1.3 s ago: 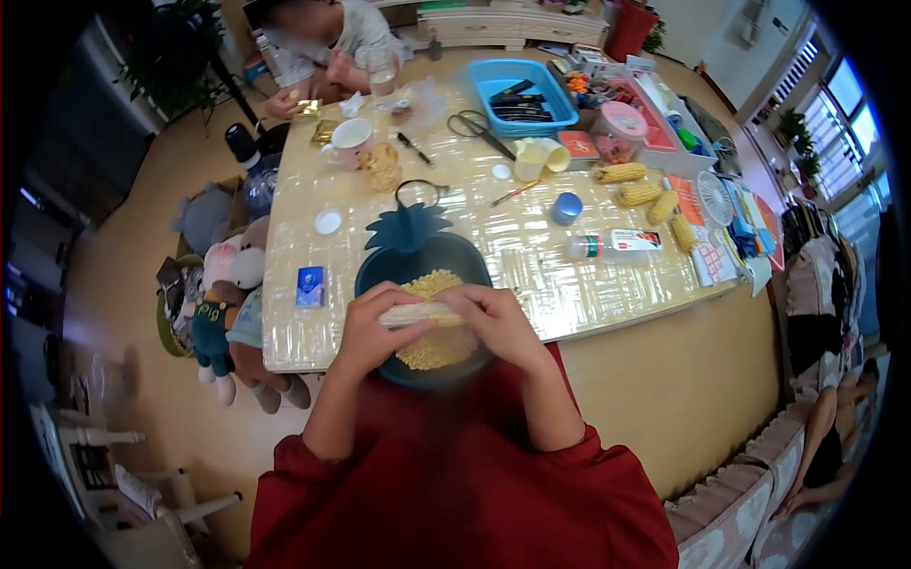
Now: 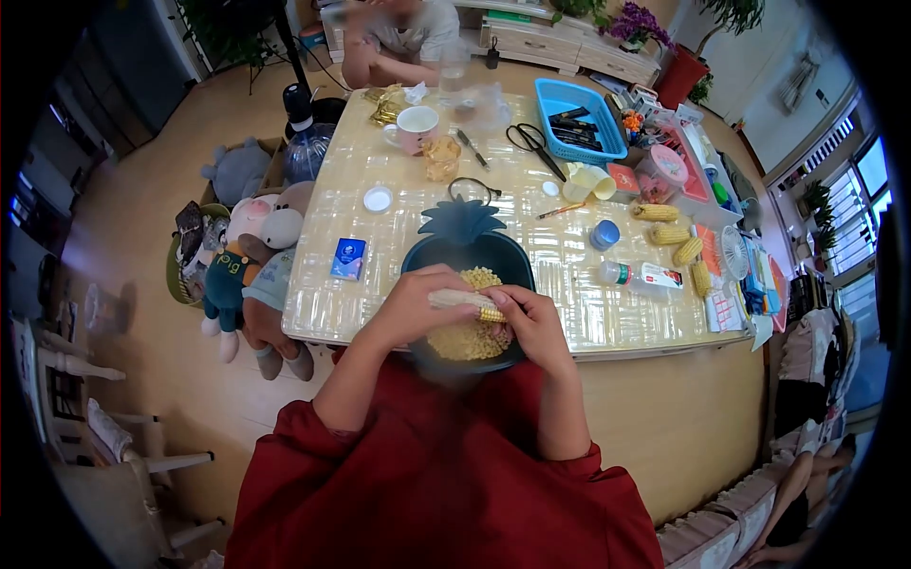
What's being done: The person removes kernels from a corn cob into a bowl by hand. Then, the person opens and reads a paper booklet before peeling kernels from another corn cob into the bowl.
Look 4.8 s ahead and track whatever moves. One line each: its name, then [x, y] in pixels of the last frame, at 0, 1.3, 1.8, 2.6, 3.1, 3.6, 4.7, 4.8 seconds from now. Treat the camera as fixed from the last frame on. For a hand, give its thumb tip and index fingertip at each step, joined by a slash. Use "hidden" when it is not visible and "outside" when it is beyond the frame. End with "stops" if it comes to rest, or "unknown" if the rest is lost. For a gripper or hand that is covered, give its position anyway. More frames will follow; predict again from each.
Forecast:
right hand: [497, 295]/[484, 296] [505, 296]/[490, 287] [515, 294]/[504, 275] stops

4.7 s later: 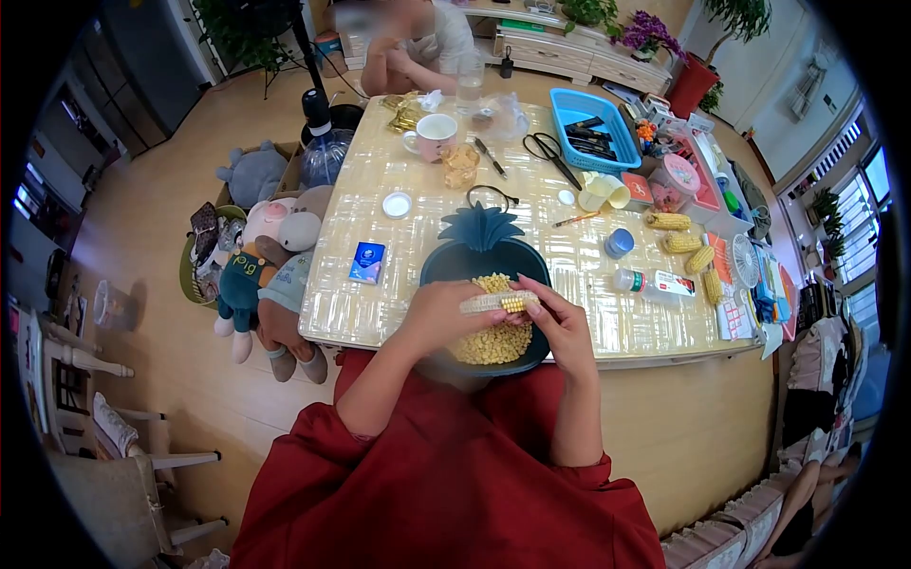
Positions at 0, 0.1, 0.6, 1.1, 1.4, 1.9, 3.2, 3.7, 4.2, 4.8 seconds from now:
partly shelled corn cob: [498, 303] [497, 303] [503, 296] [494, 297] [487, 293] [491, 284] [474, 305] [468, 313] [466, 303] [469, 294]
teal pineapple-shaped bowl: [484, 306] [484, 306] [484, 306] [484, 306] [484, 306] [484, 306] [485, 309] [480, 313] [478, 317] [470, 318]
left hand: [502, 317]/[483, 302] [502, 317]/[483, 301] [495, 302]/[484, 296] [483, 281]/[504, 294] [483, 283]/[498, 292] [483, 284]/[486, 290] [480, 306]/[469, 307] [479, 320]/[459, 314] [473, 311]/[454, 309] [473, 306]/[471, 314]
right hand: [530, 304]/[520, 281] [531, 304]/[520, 281] [526, 305]/[538, 260] [506, 306]/[502, 286] [567, 304]/[562, 292] [569, 332]/[563, 323] [535, 355]/[540, 321] [528, 355]/[534, 323] [524, 355]/[527, 330] [517, 355]/[523, 323]

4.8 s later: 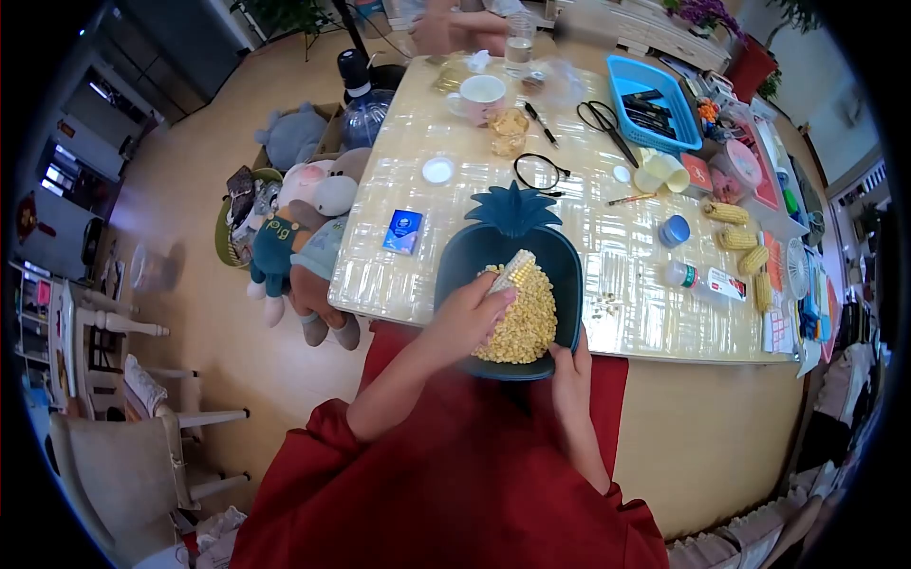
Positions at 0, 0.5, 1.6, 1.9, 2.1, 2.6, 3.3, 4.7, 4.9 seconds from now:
partly shelled corn cob: [508, 277] [519, 289] [689, 479] [687, 508] [679, 527] [612, 472] [609, 456] stops
teal pineapple-shaped bowl: [508, 300] [509, 301] [672, 467] [667, 496] [657, 505] [604, 466] [601, 459] stops
left hand: [510, 292]/[508, 299] [520, 302]/[506, 301] [696, 493]/[688, 481] [688, 517]/[678, 517] [679, 534]/[672, 534] [616, 469]/[614, 468] [606, 460]/[608, 452] [609, 451]/[613, 446] [613, 452]/[614, 449]
right hand: [553, 347]/[564, 311] [553, 355]/[560, 312] [701, 484]/[702, 462] [696, 509]/[696, 493] [686, 521]/[687, 506] [625, 493]/[633, 469] [625, 449]/[620, 438] stops

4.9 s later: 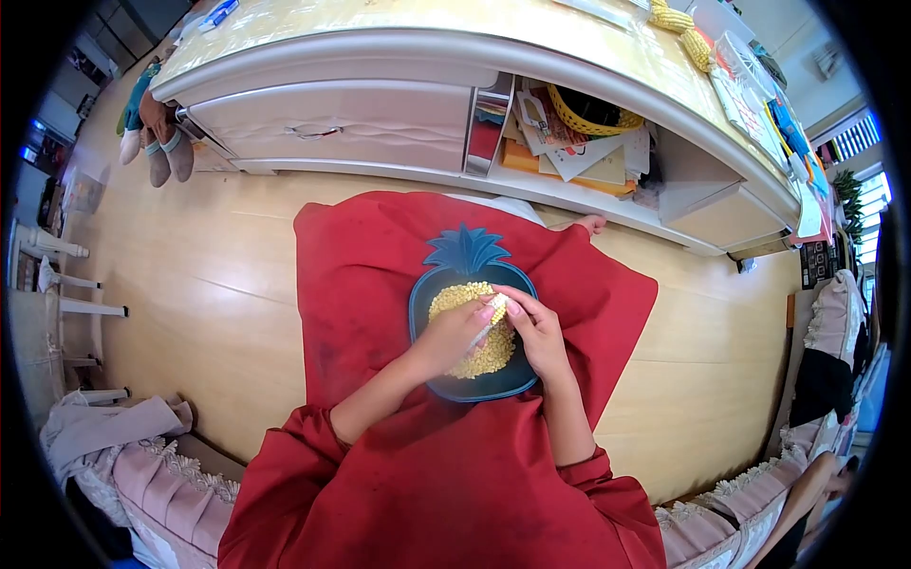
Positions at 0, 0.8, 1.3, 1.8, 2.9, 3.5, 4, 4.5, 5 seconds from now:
left hand: [484, 305]/[495, 313] [481, 305]/[494, 322] [480, 307]/[491, 327] [492, 317]/[497, 309] [495, 318]/[495, 302] [496, 322]/[494, 300] [496, 327]/[492, 299] stops

